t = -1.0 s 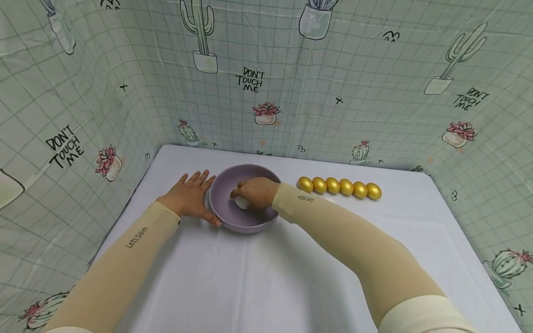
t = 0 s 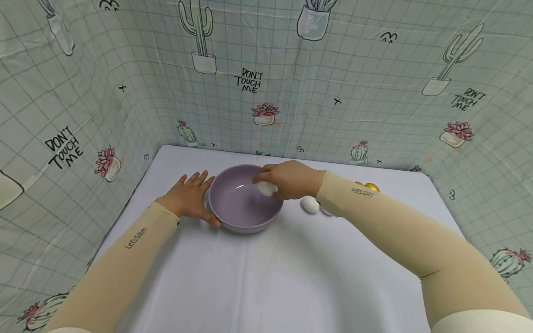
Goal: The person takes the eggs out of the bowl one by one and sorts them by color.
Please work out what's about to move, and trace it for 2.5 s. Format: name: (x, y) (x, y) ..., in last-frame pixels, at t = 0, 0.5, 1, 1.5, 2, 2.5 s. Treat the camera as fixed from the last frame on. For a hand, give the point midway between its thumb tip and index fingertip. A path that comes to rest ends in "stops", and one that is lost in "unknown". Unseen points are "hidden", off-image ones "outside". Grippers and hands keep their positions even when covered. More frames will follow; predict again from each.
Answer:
white egg: (266, 189) (307, 191) (337, 194) (344, 199) (343, 203) (343, 204)
right hand: (266, 189) (307, 192) (335, 195) (343, 199) (341, 204) (340, 204)

